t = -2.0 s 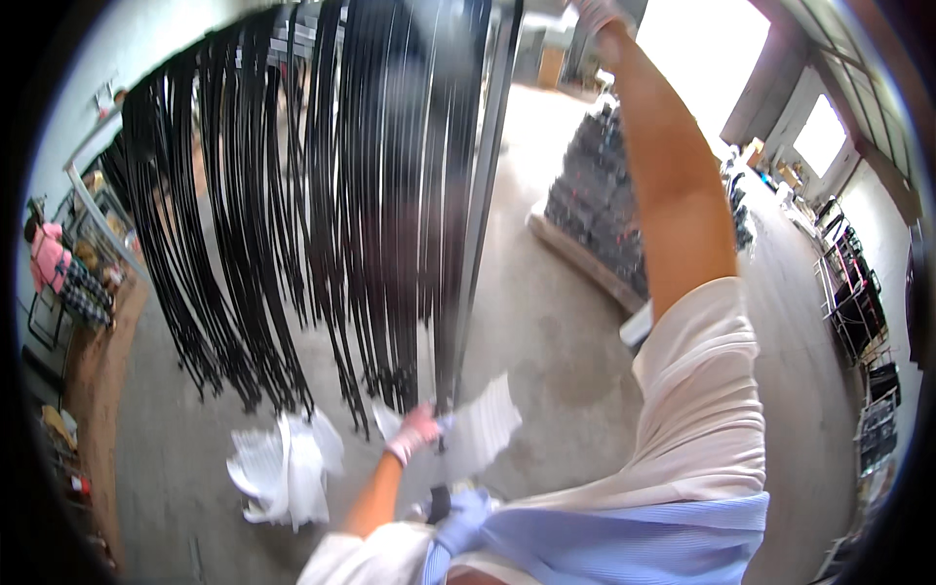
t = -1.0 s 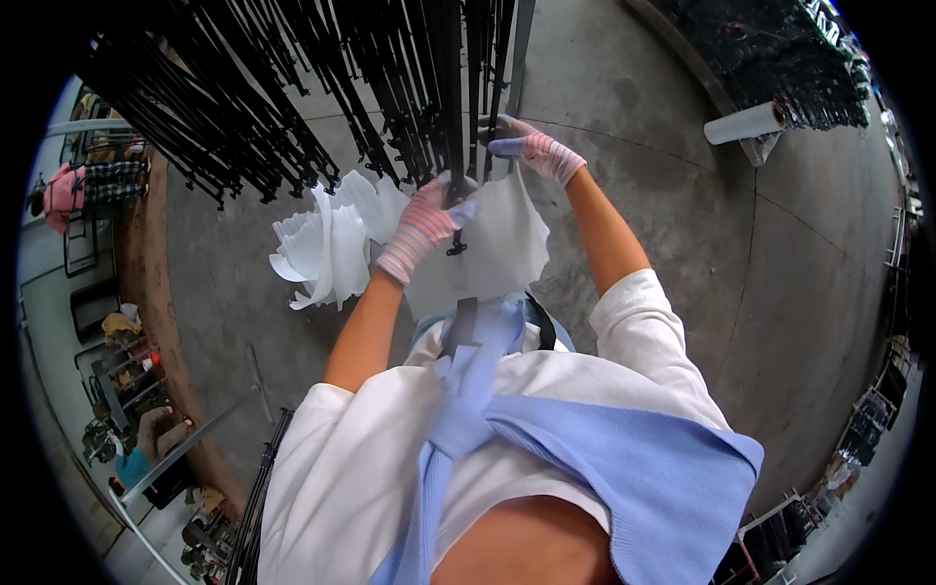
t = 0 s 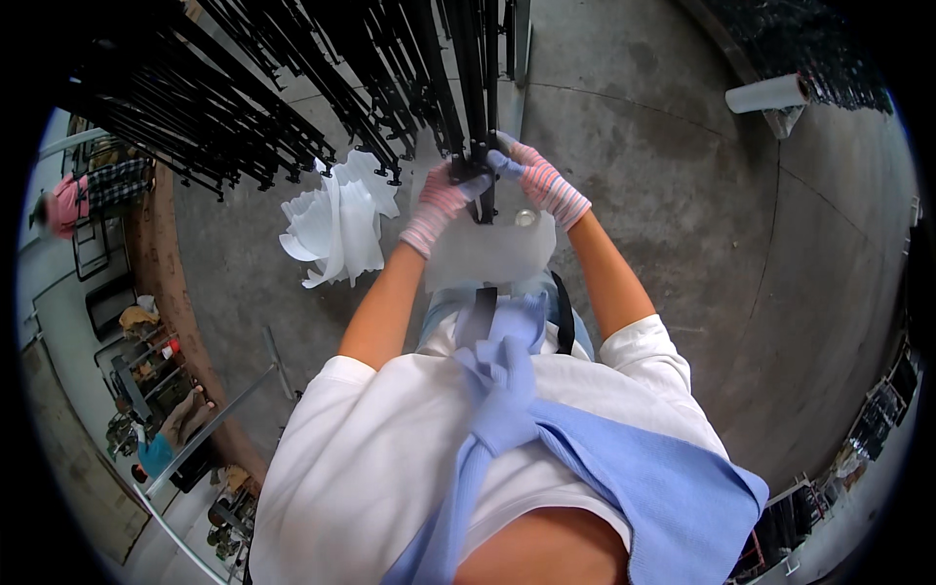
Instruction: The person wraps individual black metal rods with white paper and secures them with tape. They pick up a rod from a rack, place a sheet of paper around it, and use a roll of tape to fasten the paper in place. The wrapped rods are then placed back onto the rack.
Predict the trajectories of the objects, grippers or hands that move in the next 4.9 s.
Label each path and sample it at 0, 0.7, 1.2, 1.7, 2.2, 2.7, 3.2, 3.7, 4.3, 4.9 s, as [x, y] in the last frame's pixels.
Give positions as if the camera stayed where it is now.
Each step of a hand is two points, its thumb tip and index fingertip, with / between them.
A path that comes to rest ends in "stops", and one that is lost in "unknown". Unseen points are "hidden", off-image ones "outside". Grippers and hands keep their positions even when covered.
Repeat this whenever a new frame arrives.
white foam wrapping sheet: [490, 249] [582, 227] [582, 227] [582, 227] [582, 227] [582, 227] [595, 249] [544, 223] [519, 225] [538, 240]
bundle of black metal rods: [471, 99] [475, 114] [468, 120] [455, 116] [449, 171] [472, 203] [454, 135] [514, 138] [497, 119] [504, 149]
left hand: [484, 179]/[482, 165] [494, 205]/[502, 181] [490, 204]/[492, 186] [496, 203]/[498, 176] [447, 220]/[475, 170] [472, 210]/[488, 147] [467, 200]/[499, 155] [509, 189]/[526, 195] [486, 185]/[493, 177] [476, 200]/[520, 177]
right hand: [488, 160]/[477, 139] [503, 218]/[509, 169] [504, 200]/[503, 174] [497, 208]/[499, 199] [544, 254]/[545, 249] [528, 264]/[532, 256] [611, 267]/[618, 256] [508, 284]/[512, 252] [529, 198]/[542, 169] [554, 211]/[550, 195]

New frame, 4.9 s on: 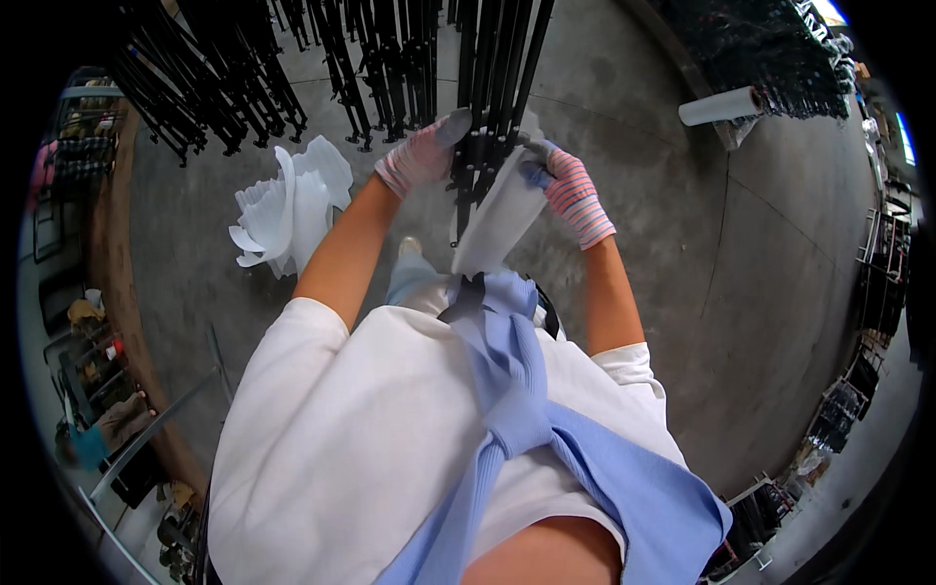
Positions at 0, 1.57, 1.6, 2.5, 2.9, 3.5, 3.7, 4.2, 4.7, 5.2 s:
white foam wrapping sheet: [505, 208] [507, 244] [506, 244] [476, 252] [462, 244] [450, 240] [444, 246] [447, 244] [443, 243] [435, 241]
bundle of black metal rods: [493, 91] [490, 127] [489, 126] [484, 123] [485, 115] [477, 97] [468, 100] [456, 107] [457, 104] [449, 104]
left hand: [465, 128]/[501, 123] [498, 149]/[508, 134] [496, 149]/[507, 132] [445, 161]/[450, 133] [483, 173]/[497, 152] [465, 170]/[473, 150] [460, 171]/[468, 150] [456, 168]/[462, 147] [447, 131]/[470, 109] [423, 127]/[454, 101]
right hand: [525, 169]/[522, 154] [499, 215]/[496, 208] [497, 216]/[493, 208] [487, 207]/[498, 184] [472, 199]/[473, 180] [462, 199]/[467, 190] [468, 210]/[471, 204] [462, 207]/[466, 202] [451, 204]/[457, 192] [441, 195]/[446, 186]

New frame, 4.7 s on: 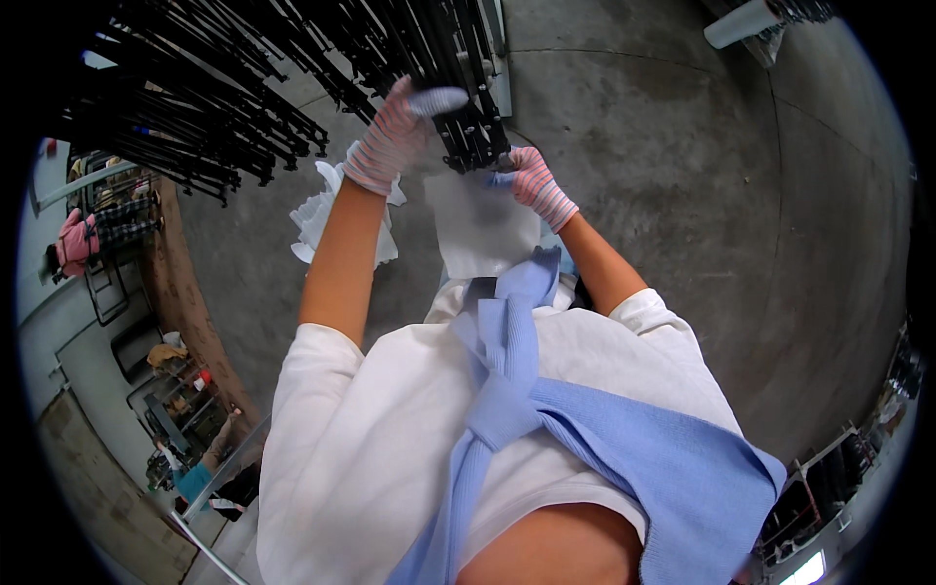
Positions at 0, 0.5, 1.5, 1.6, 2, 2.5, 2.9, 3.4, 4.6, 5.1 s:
white foam wrapping sheet: [483, 219] [476, 219] [471, 219] [467, 216] [452, 215] [465, 204] [474, 196] [467, 196] [455, 188] [458, 190]
bundle of black metal rods: [449, 80] [448, 82] [447, 85] [446, 84] [459, 86] [459, 76] [448, 74] [445, 75] [413, 65] [401, 72]
left hand: [445, 110]/[459, 82] [431, 111]/[451, 78] [441, 171]/[464, 150] [443, 167]/[466, 148] [443, 137]/[465, 129] [451, 125]/[472, 121] [439, 147]/[459, 129] [420, 116]/[439, 117] [388, 141]/[408, 118] [400, 155]/[384, 134]
right hand: [478, 180]/[482, 166] [467, 172]/[472, 162] [477, 191]/[471, 172] [481, 192]/[474, 175] [491, 202]/[488, 189] [503, 154]/[499, 153] [483, 137]/[477, 129] [488, 131]/[475, 124] [463, 127]/[442, 108] [451, 124]/[441, 110]

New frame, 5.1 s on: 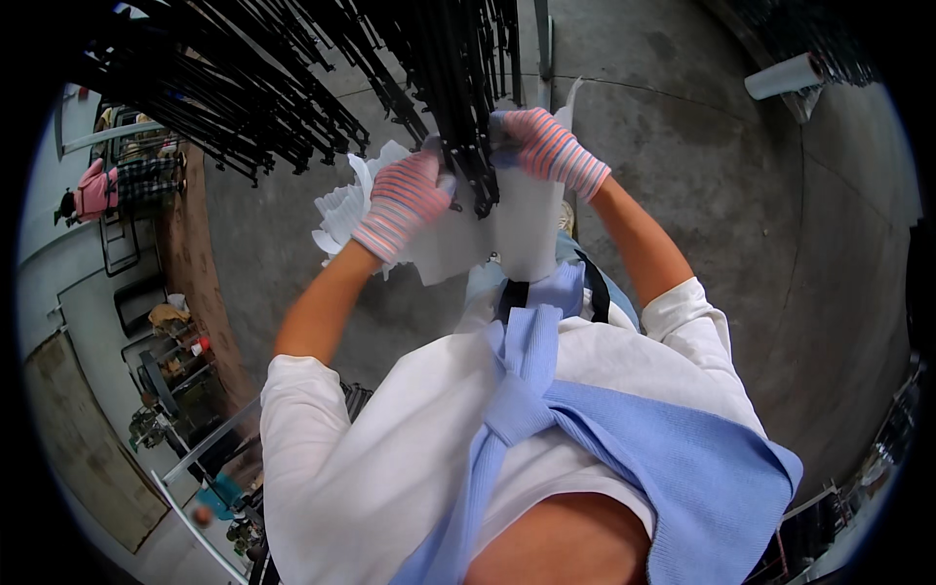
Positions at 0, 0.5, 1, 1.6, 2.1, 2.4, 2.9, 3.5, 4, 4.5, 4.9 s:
white foam wrapping sheet: [494, 219] [504, 217] [516, 213] [511, 209] [509, 212] [514, 211] [509, 210] [533, 170] [541, 179] [536, 175] [528, 170]
bundle of black metal rods: [458, 95] [458, 93] [473, 90] [480, 71] [488, 69] [492, 66] [482, 55] [489, 51] [476, 58] [471, 59] [471, 70]
left hand: [445, 176]/[431, 151] [445, 161]/[425, 143] [476, 159]/[463, 137] [451, 156]/[452, 142] [465, 156]/[469, 134] [466, 152]/[469, 135] [458, 144]/[456, 136] [496, 131]/[469, 110] [504, 145]/[501, 120] [483, 155]/[482, 127] [488, 164]/[492, 133]
right hand: [498, 156]/[491, 141] [489, 162]/[481, 141] [499, 158]/[488, 136] [467, 139]/[468, 119] [483, 139]/[480, 118] [488, 139]/[481, 118] [485, 133]/[476, 114] [518, 81]/[491, 96] [591, 131]/[541, 102] [560, 124]/[566, 110] [546, 75]/[524, 68]

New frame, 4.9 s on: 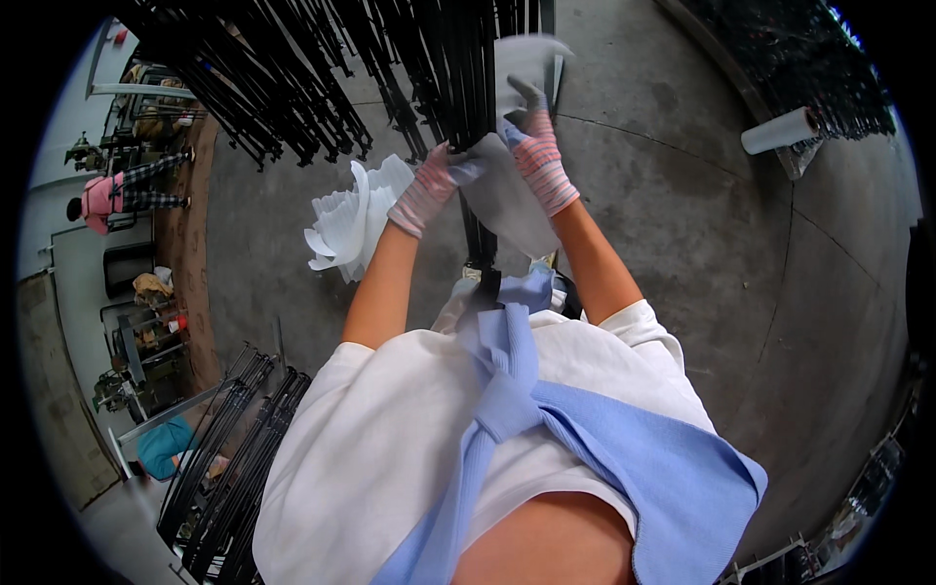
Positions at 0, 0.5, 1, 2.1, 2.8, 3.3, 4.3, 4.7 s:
white foam wrapping sheet: [506, 183] [496, 201] [420, 190] [537, 157] [517, 175] [503, 174] stops
bundle of black metal rods: [468, 88] [466, 84] [454, 77] [489, 44] [495, 53] [489, 39] outside outside
left hand: [471, 173]/[479, 146] [452, 159]/[411, 123] [392, 150]/[387, 125] [542, 119]/[541, 87] [502, 125]/[498, 109] [475, 134]/[448, 64] [486, 126]/[489, 118] [487, 143]/[475, 121]
right hand: [533, 99]/[515, 92] [477, 169]/[466, 144] [477, 169]/[468, 144] [578, 134]/[546, 119] [513, 121]/[505, 122] [497, 150]/[480, 148] unknown

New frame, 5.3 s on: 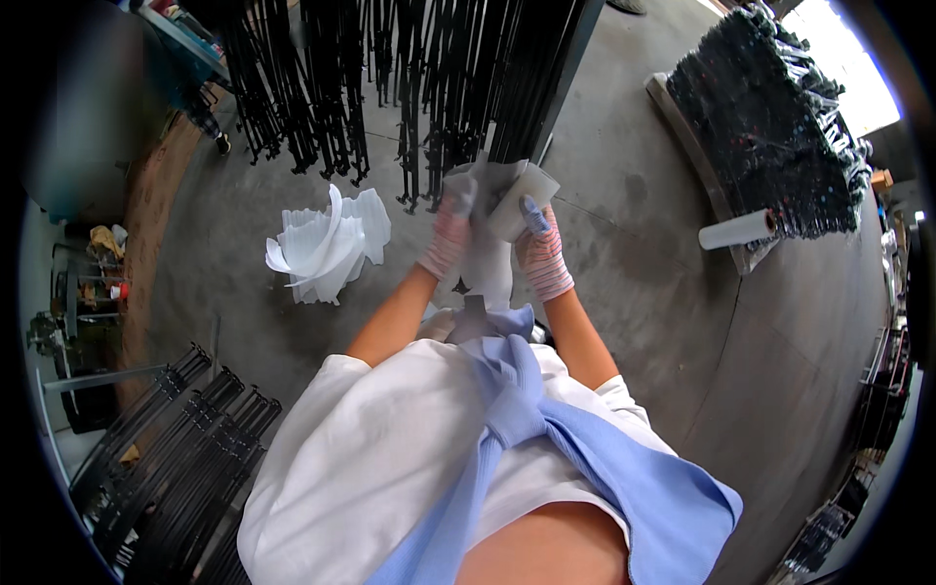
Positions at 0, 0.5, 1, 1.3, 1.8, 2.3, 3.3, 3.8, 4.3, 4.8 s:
small roll of clear wrapping tape: [522, 200] [534, 205] [542, 198] [549, 196] [546, 198] [551, 204] [538, 202] [543, 192] [571, 190] [573, 194]
white foam wrapping sheet: [488, 252] [507, 269] [511, 271] [513, 265] [519, 258] [526, 263] [519, 251] [530, 245] [540, 248] [540, 250]
bundle of black metal rods: [529, 88] [549, 102] [553, 104] [557, 97] [559, 88] [564, 90] outside [567, 70] stops
left hand: [475, 188]/[484, 174] [504, 194]/[513, 187] [523, 227]/[526, 191] [517, 208]/[515, 192] [512, 189]/[515, 184] [518, 216]/[537, 192] [512, 200]/[520, 170] [519, 184]/[528, 160] [524, 154]/[526, 143] [544, 157]/[552, 162]
right hand: [529, 199]/[523, 181] [547, 203]/[536, 186] [552, 200]/[552, 179] [536, 201]/[559, 182] [552, 199]/[560, 179] [560, 192]/[557, 183] [570, 193]/[550, 178] [531, 206]/[549, 175] [556, 200]/[575, 178] [560, 193]/[583, 177]

